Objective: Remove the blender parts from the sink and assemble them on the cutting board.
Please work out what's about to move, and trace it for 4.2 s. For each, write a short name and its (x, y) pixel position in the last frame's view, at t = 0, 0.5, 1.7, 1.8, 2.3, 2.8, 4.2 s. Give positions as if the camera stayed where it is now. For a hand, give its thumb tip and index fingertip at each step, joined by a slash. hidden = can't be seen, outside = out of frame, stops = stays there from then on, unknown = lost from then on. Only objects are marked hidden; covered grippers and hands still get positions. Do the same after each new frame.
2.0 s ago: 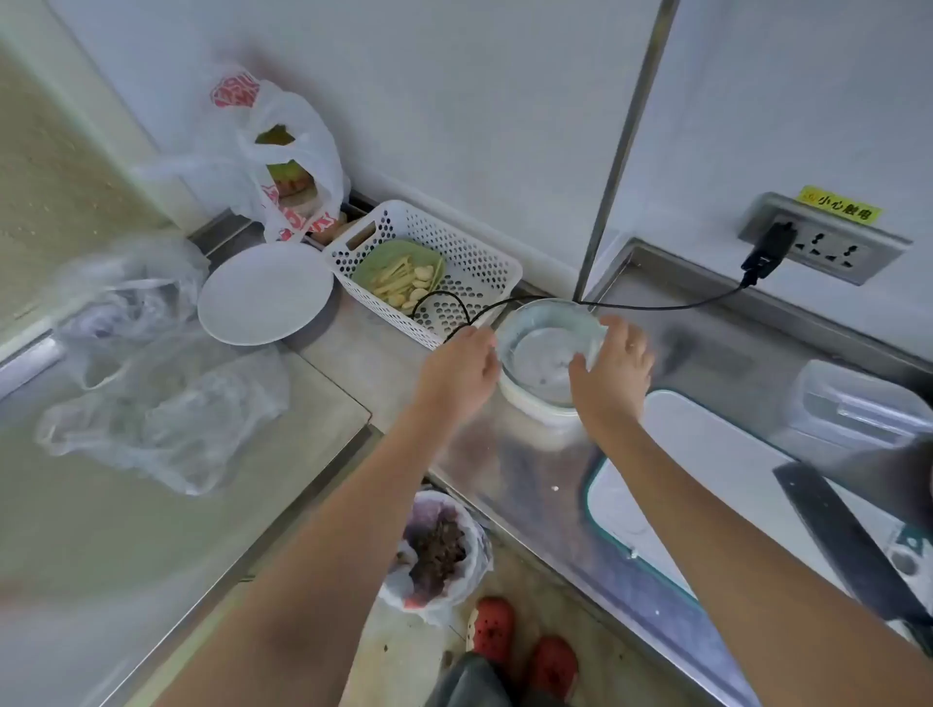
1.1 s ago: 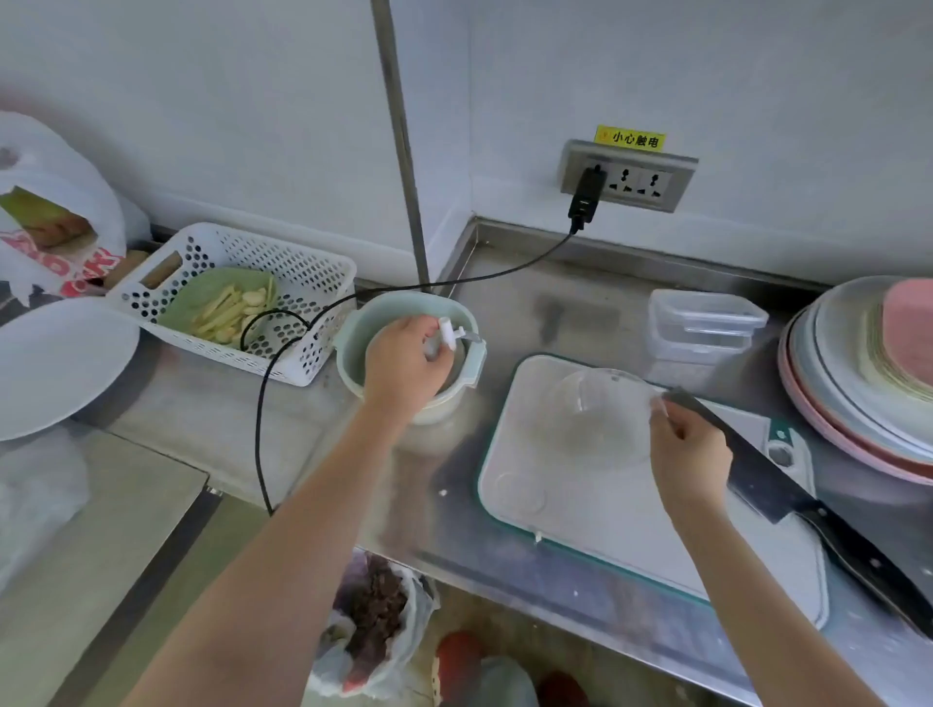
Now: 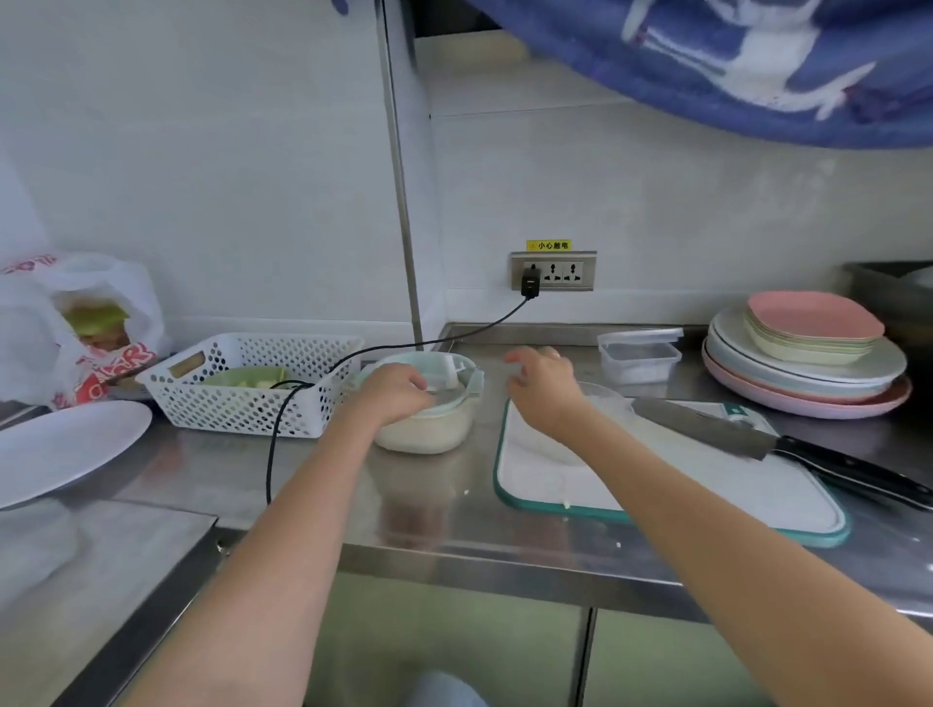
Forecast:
clear plastic blender bowl: (590, 415) (590, 415) (590, 415) (590, 415) (590, 415) (590, 415) (583, 435)
blender blade with white shaft: (442, 388) (444, 386) (578, 429) (579, 429) (583, 425) (583, 425) hidden
white round blender lid: (434, 373) hidden (450, 378) (452, 376) (440, 356) (550, 327) (571, 400)
left hand: (429, 396)/(427, 388) (428, 405)/(424, 375) (462, 372)/(433, 342) (465, 378)/(443, 353) (441, 363)/(423, 344) (524, 309)/(524, 318) (607, 445)/(554, 397)
right hand: (517, 374)/(508, 356) (448, 362)/(449, 353) (574, 410)/(571, 407) (571, 413)/(570, 410) (587, 349)/(591, 393) (528, 371)/(572, 289) (559, 417)/(579, 353)

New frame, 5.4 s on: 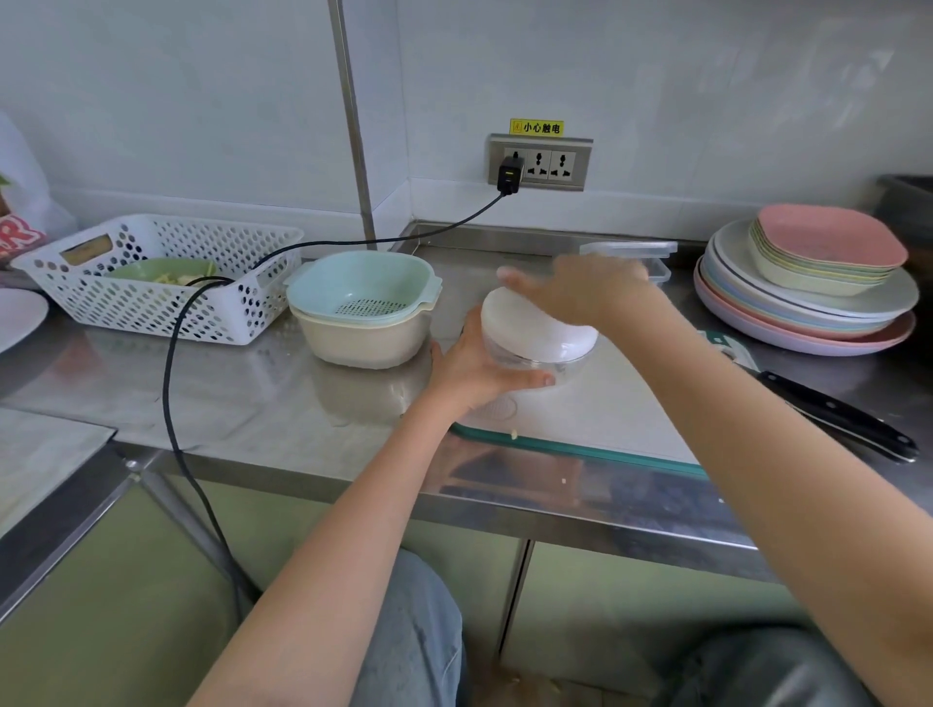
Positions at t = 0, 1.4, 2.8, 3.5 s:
clear plastic blender bowl: (536, 364) (544, 371) (527, 324) (500, 356)
white round blender lid: (536, 324) (528, 329) (528, 277) (492, 311)
mint and cream colander bowl: (364, 308) (364, 308) (364, 308) (393, 285)
left hand: (561, 374)/(500, 303) (568, 378)/(498, 297) (486, 317)/(476, 290) (421, 333)/(429, 305)
right hand: (505, 272)/(557, 290) (505, 361)/(486, 298) (498, 294)/(530, 242) (465, 338)/(491, 268)

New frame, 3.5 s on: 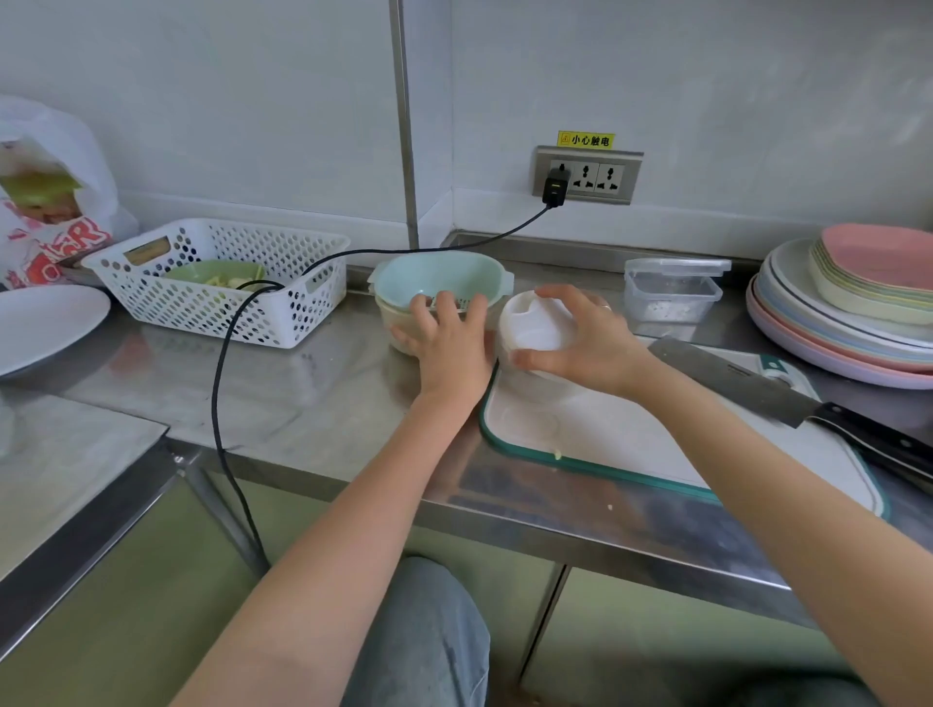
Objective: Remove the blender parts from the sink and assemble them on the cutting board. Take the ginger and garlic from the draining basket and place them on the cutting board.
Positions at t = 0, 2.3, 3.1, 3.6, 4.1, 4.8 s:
clear plastic blender bowl: (542, 372) hidden (418, 361) stops
white round blender lid: (539, 327) (418, 320) stops
mint and cream colander bowl: (440, 296) (474, 272) stops
green square dish: (216, 276) (219, 276) (189, 177) (473, 330) (631, 378) (618, 390)
thick bunch of ginger strips: hidden (214, 286) (177, 181) (453, 339) (599, 380) (605, 396)
peeled garlic clove: hidden hidden hidden hidden (660, 433) (638, 447)
left hand: (462, 344)/(471, 317) (166, 259)/(168, 261) (117, 162)/(133, 160) (402, 260)/(432, 310) (593, 287)/(574, 316) (599, 319)/(599, 338)
right hand: (511, 353)/(539, 282) (255, 272)/(271, 281) (262, 165)/(278, 155) (555, 301)/(548, 280) (681, 380)/(653, 352) (622, 409)/(600, 377)

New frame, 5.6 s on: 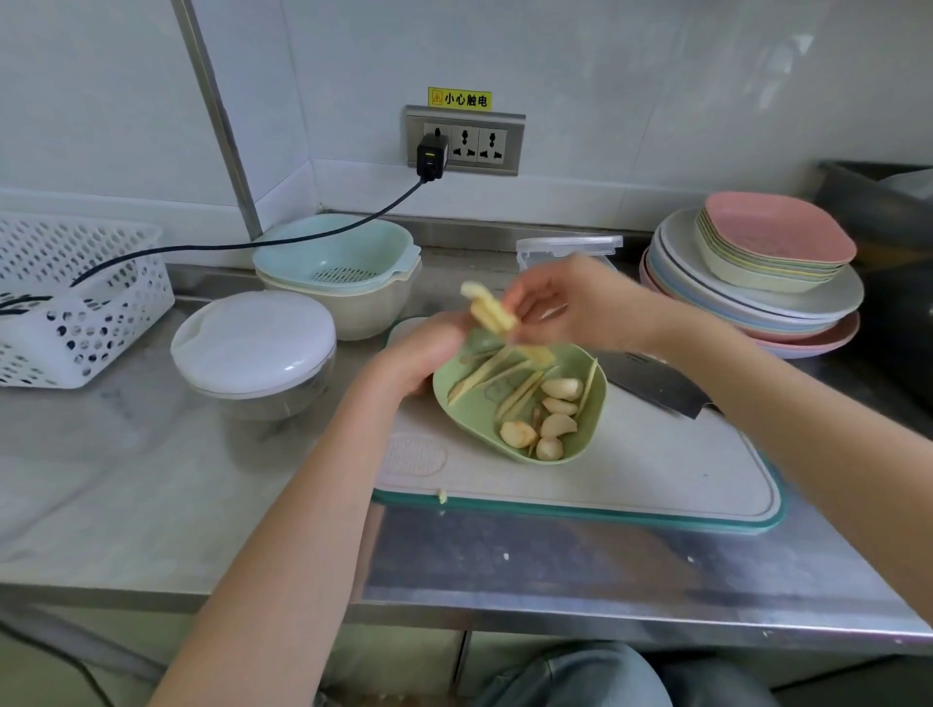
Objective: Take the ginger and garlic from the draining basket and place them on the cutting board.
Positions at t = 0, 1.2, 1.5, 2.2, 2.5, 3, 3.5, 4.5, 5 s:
green square dish: (519, 394) (480, 298) (495, 323) (481, 314) (485, 313) (477, 311) (480, 326) (484, 341) (482, 334)
thick bunch of ginger strips: (493, 311) (581, 405) (559, 406) stops
thin bunch of ginger strips: (475, 378) (441, 308) (453, 320) (444, 314) (442, 314) (434, 313) (438, 330) (464, 314) (510, 288)
peeled garlic clove: hidden (528, 299) (537, 346) (533, 330) (541, 312) (541, 383) stops
peeled garlic clove: (550, 449) (536, 317) (539, 371) (533, 351) (531, 354) (523, 350) (526, 376) (527, 387) (527, 378)
left hand: (486, 322)/(500, 342) (403, 276)/(425, 274) (431, 261)/(443, 278) (414, 259)/(425, 283) (407, 263)/(421, 285) (398, 265)/(416, 282) (423, 262)/(436, 273) (429, 276)/(432, 298) (421, 287)/(441, 300)
right hand: (509, 348)/(501, 329) (563, 404)/(554, 390) (582, 302)/(576, 297) (519, 367)/(522, 328) (531, 304)/(548, 299) (559, 346)/(568, 349) (484, 337)/(448, 300) (473, 319)/(468, 305) (521, 293)/(512, 293)

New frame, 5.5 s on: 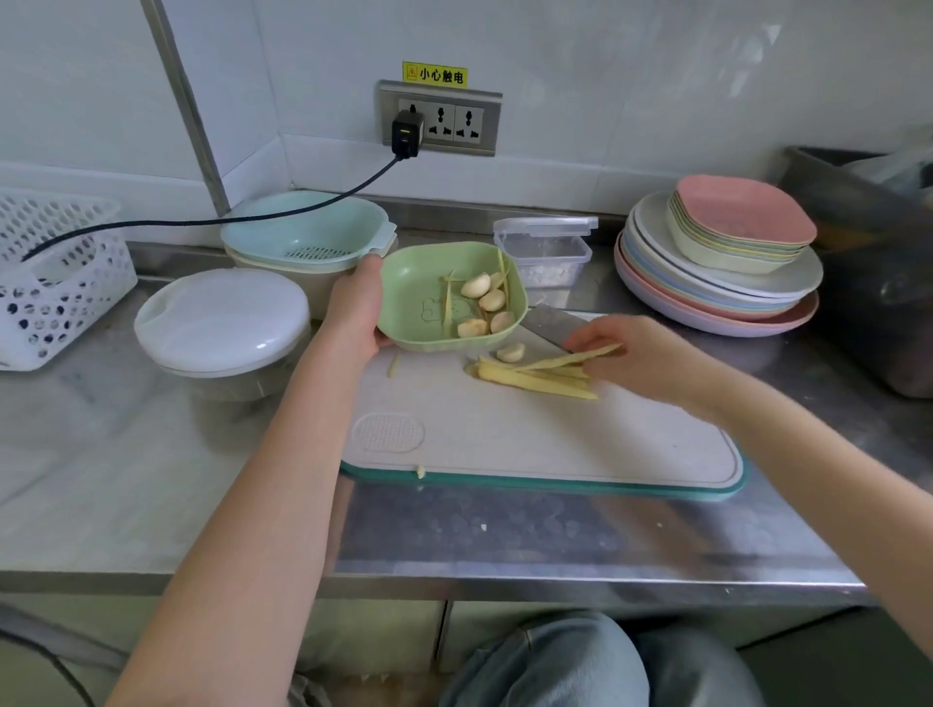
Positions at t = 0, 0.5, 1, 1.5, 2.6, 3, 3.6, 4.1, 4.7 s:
green square dish: (450, 296) (452, 295) (452, 296) (491, 287) (487, 344) (342, 258) (409, 295) outside outside
thin bunch of ginger strips: (569, 359) (540, 373) stops
peeled garlic clove: (501, 321) (501, 321) (502, 324) (544, 331) (546, 383) (578, 354) (469, 303) hidden hidden
left hand: (382, 258)/(402, 267) (381, 259)/(399, 269) (381, 257)/(401, 269) (420, 228)/(452, 256) (435, 320)/(433, 311) (286, 236)/(296, 256) (350, 263)/(363, 276) outside outside
right hand: (580, 368)/(564, 353) (541, 391)/(527, 359) (526, 356)/(521, 345) (566, 313)/(546, 324) (530, 383)/(545, 357) (572, 349)/(590, 359) (461, 281)/(453, 273) (478, 315)/(473, 311) (420, 353)/(405, 351)

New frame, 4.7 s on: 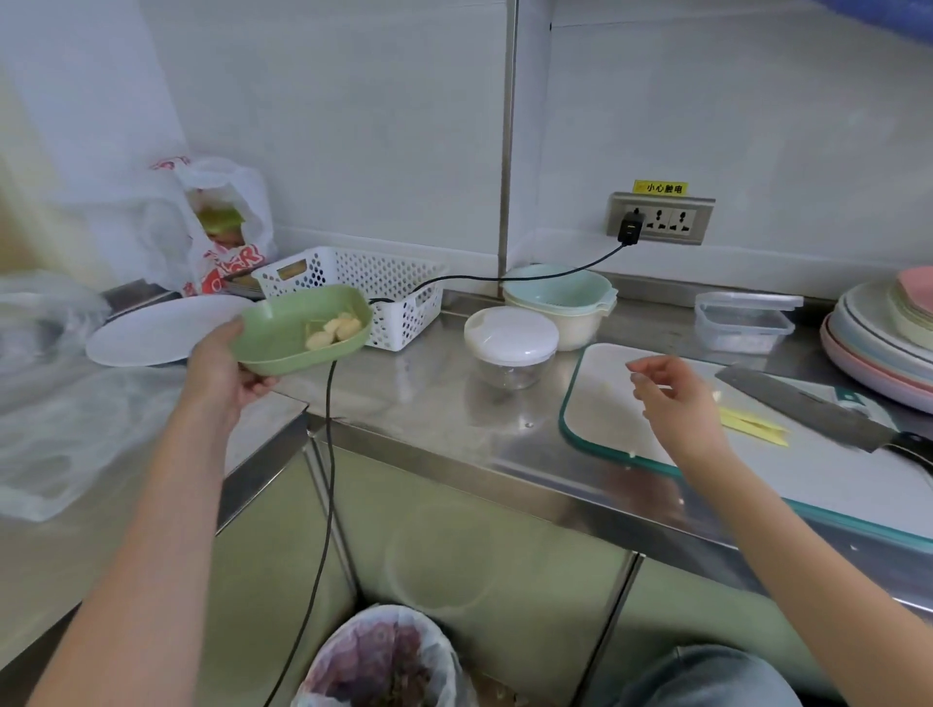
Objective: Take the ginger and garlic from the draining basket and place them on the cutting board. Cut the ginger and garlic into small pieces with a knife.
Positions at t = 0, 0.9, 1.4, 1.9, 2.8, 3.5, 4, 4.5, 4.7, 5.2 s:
green square dish: (300, 329) (292, 354) hidden hidden hidden hidden hidden hidden hidden hidden
thick bunch of ginger strips: (749, 426) (749, 426) (731, 421) (743, 427) (714, 425) (778, 434) (761, 437) stops
thin bunch of ginger strips: (749, 418) (749, 418) (738, 416) (748, 421) (719, 420) (779, 430) (762, 433) stops
black-handled kitchen knife: (867, 433) (867, 433) (892, 439) (882, 439) (887, 463) (868, 430) (829, 444) (818, 433) (825, 432) (816, 419)
left hand: (243, 326)/(262, 330) (542, 336)/(538, 315) (718, 415)/(718, 375) (732, 424)/(752, 407) (707, 379)/(700, 381) (782, 435)/(781, 420) (759, 428)/(760, 419) (762, 431)/(762, 420) stops
right hand: (640, 371)/(629, 368) (846, 389)/(823, 360) (900, 443)/(913, 417) (884, 454)/(910, 435) (859, 454)/(891, 446) (865, 414)/(877, 429) (831, 423)/(835, 446) (826, 416)/(830, 437) (827, 416)/(829, 437) (821, 410)/(832, 433)

